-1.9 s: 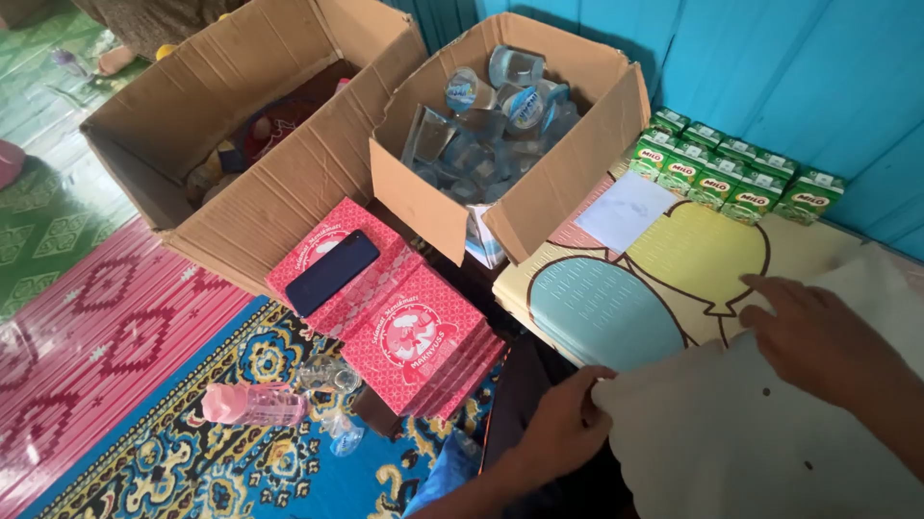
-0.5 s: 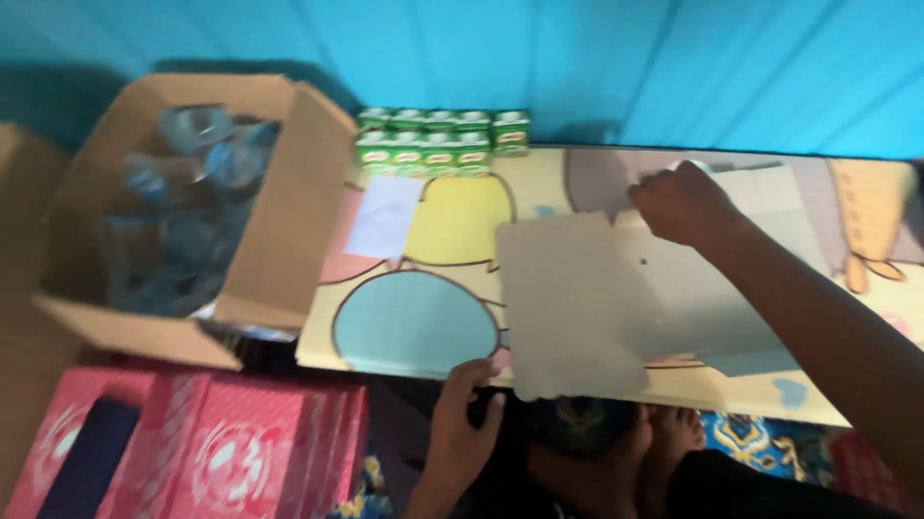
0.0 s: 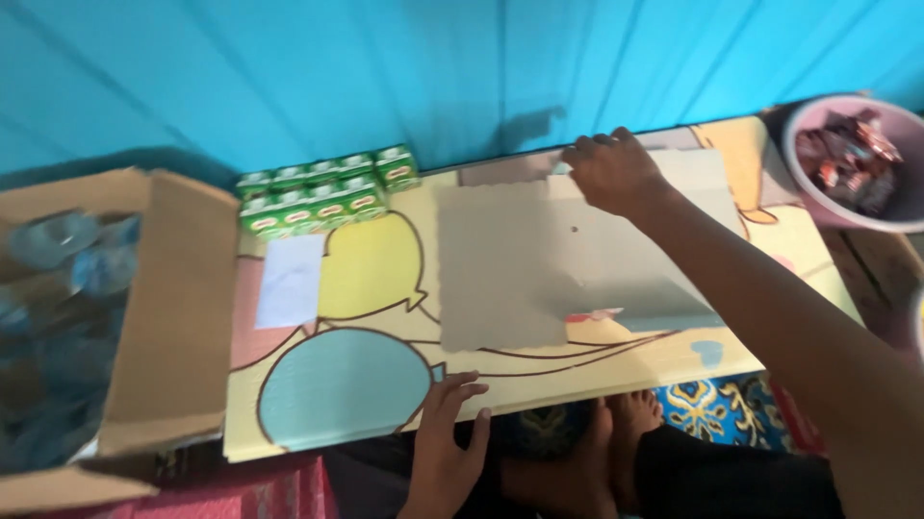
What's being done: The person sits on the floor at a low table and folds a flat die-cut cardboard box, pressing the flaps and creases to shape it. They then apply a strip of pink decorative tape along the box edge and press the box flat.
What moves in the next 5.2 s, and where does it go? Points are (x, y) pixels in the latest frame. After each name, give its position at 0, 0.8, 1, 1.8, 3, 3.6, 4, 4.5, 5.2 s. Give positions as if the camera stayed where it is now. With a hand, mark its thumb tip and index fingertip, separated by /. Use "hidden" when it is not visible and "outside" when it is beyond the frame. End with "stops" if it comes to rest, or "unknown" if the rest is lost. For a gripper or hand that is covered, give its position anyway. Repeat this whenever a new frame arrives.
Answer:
grey die-cut cardboard box with pink printed outside: (585, 252) (604, 245) (603, 241) (626, 231) stops
left hand: (487, 417)/(484, 390) (566, 346)/(575, 280) (581, 334)/(583, 263) (580, 268)/(564, 215) (568, 271)/(553, 206) stops
right hand: (580, 171)/(575, 154) (688, 282)/(691, 276) (661, 315)/(659, 291) (635, 361)/(631, 309) (617, 367)/(634, 307) (612, 360)/(635, 306) (614, 348)/(644, 307) (599, 349)/(626, 307) (632, 326)/(625, 310)

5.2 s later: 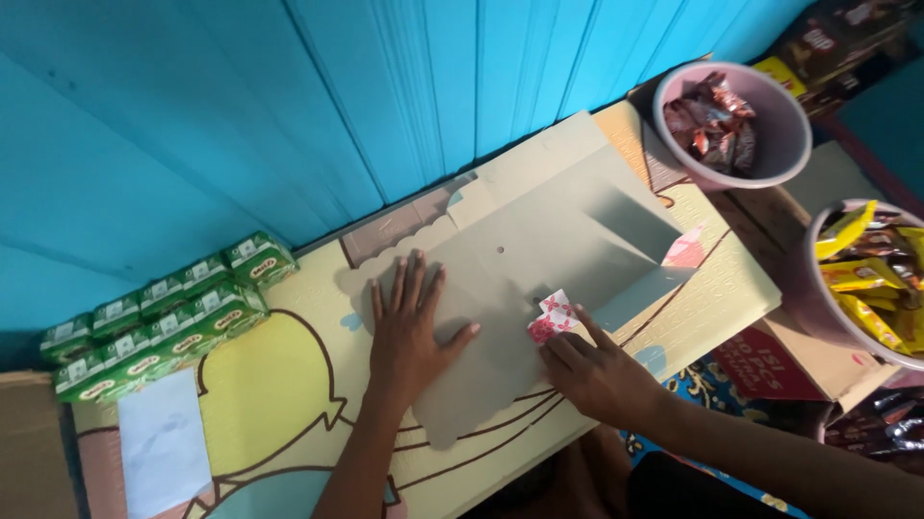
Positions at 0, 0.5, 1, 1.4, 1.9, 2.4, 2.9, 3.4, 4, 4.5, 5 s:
right hand: (560, 371)/(548, 356) (559, 322)/(547, 323) (550, 335)/(548, 339) (540, 331)/(541, 334) (542, 329)/(542, 327) (553, 329)/(544, 315) (563, 337)/(548, 310) (564, 333)/(553, 305) (561, 332)/(557, 300) (560, 335)/(553, 300) (539, 347)/(539, 320)

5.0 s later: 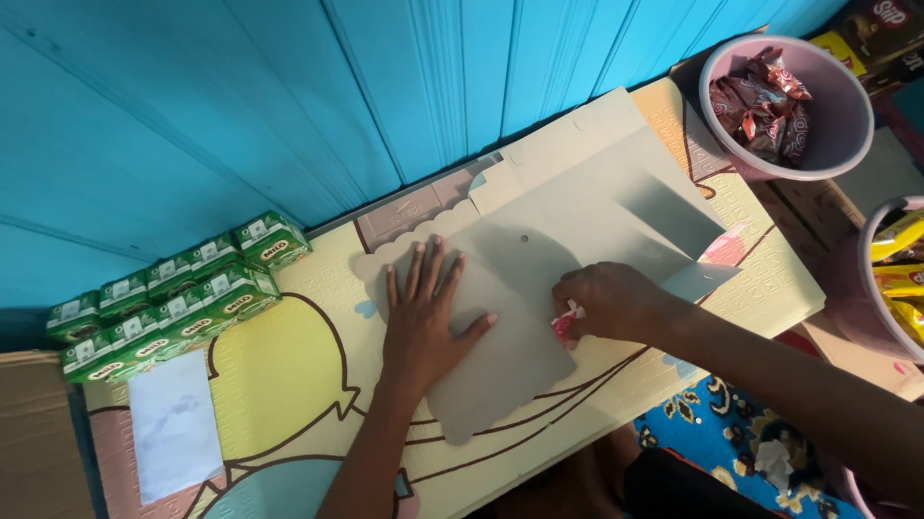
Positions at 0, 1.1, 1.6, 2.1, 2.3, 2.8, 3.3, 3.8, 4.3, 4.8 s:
grey die-cut cardboard box with pink printed outside: (552, 261) (549, 260) (547, 262) (548, 262) (550, 262) (549, 262) (548, 261) (582, 253) (594, 246) (592, 245)
left hand: (498, 314)/(464, 256) (496, 315)/(463, 256) (496, 317)/(462, 258) (497, 316)/(462, 257) (497, 316)/(462, 256) (497, 316)/(463, 257) (492, 318)/(465, 265) (482, 320)/(471, 277) (488, 321)/(461, 270) (483, 316)/(463, 273)
right hand: (567, 342)/(569, 314) (577, 339)/(579, 300) (585, 331)/(583, 291) (585, 340)/(589, 298) (577, 347)/(579, 302) (565, 345)/(572, 313) (576, 340)/(581, 298) (601, 332)/(627, 309) (626, 321)/(623, 276) (621, 318)/(615, 274)

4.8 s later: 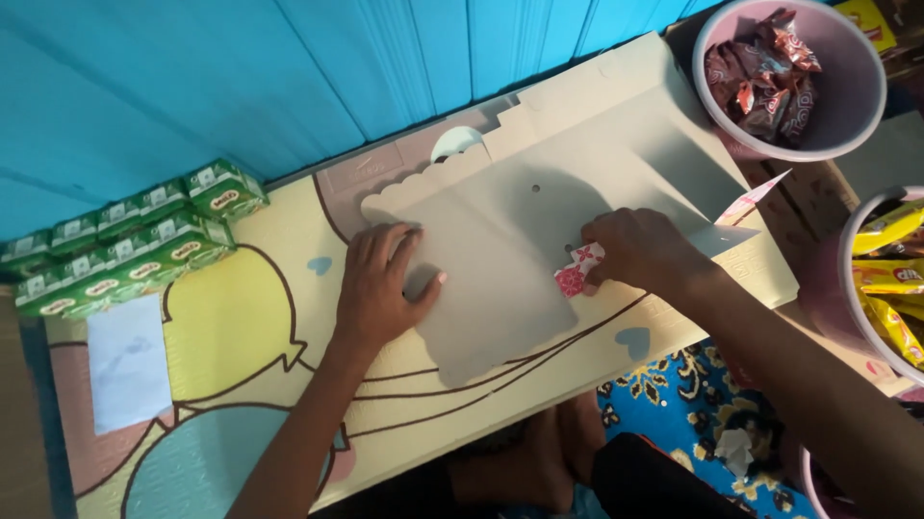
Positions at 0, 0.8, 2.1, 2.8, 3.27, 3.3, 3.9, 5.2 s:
left hand: (440, 277)/(423, 232) (438, 274)/(423, 233) (484, 276)/(485, 242) (485, 278)/(489, 242) (486, 277)/(488, 242) (486, 277)/(488, 242) (486, 277)/(488, 242) (483, 284)/(483, 248)
right hand: (584, 291)/(585, 247) (590, 301)/(594, 258) (569, 324)/(569, 304) (568, 338)/(550, 324) (574, 336)/(546, 323) (575, 336)/(546, 324) (567, 342)/(542, 327) (521, 349)/(513, 340)

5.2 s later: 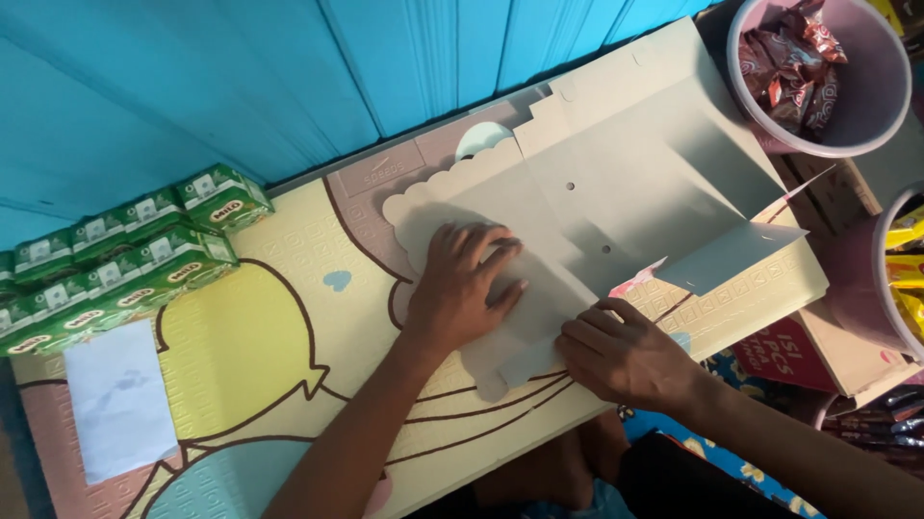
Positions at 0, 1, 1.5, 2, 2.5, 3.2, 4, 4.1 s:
grey die-cut cardboard box with pink printed outside: (596, 212) (589, 218) (585, 219) (580, 222) (578, 221) (585, 220) stops
right hand: (567, 352)/(558, 343) (531, 374)/(528, 369) (526, 373)/(523, 368) (514, 377)/(512, 372) (500, 381)/(499, 375) (506, 382)/(499, 377) (525, 381)/(504, 366) (529, 381)/(508, 365)

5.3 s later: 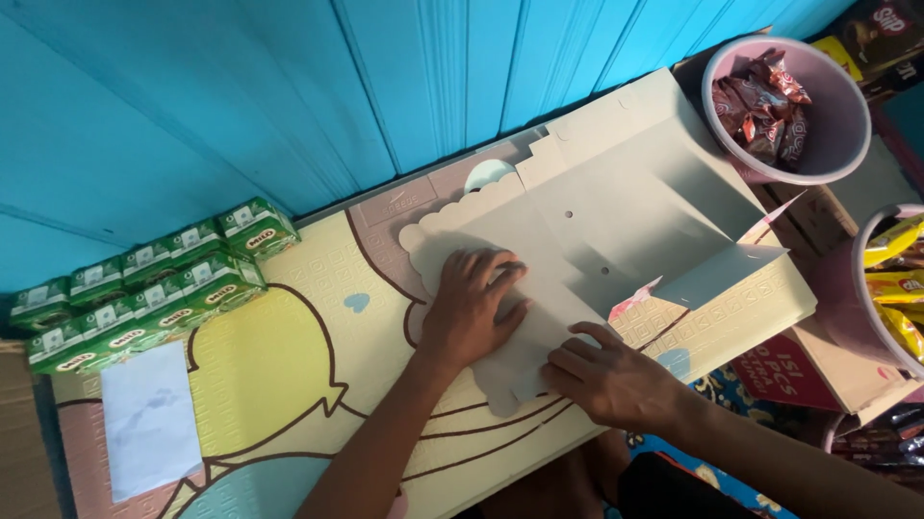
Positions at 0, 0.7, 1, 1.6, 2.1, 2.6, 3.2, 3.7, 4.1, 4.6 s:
right hand: (565, 386)/(552, 374) (566, 378)/(561, 367) (568, 379)/(563, 358) (574, 379)/(569, 360) (580, 379)/(579, 351) (597, 377)/(587, 351) (602, 365)/(590, 347) (603, 366)/(588, 349) (591, 354)/(590, 347) (604, 369)/(586, 346)

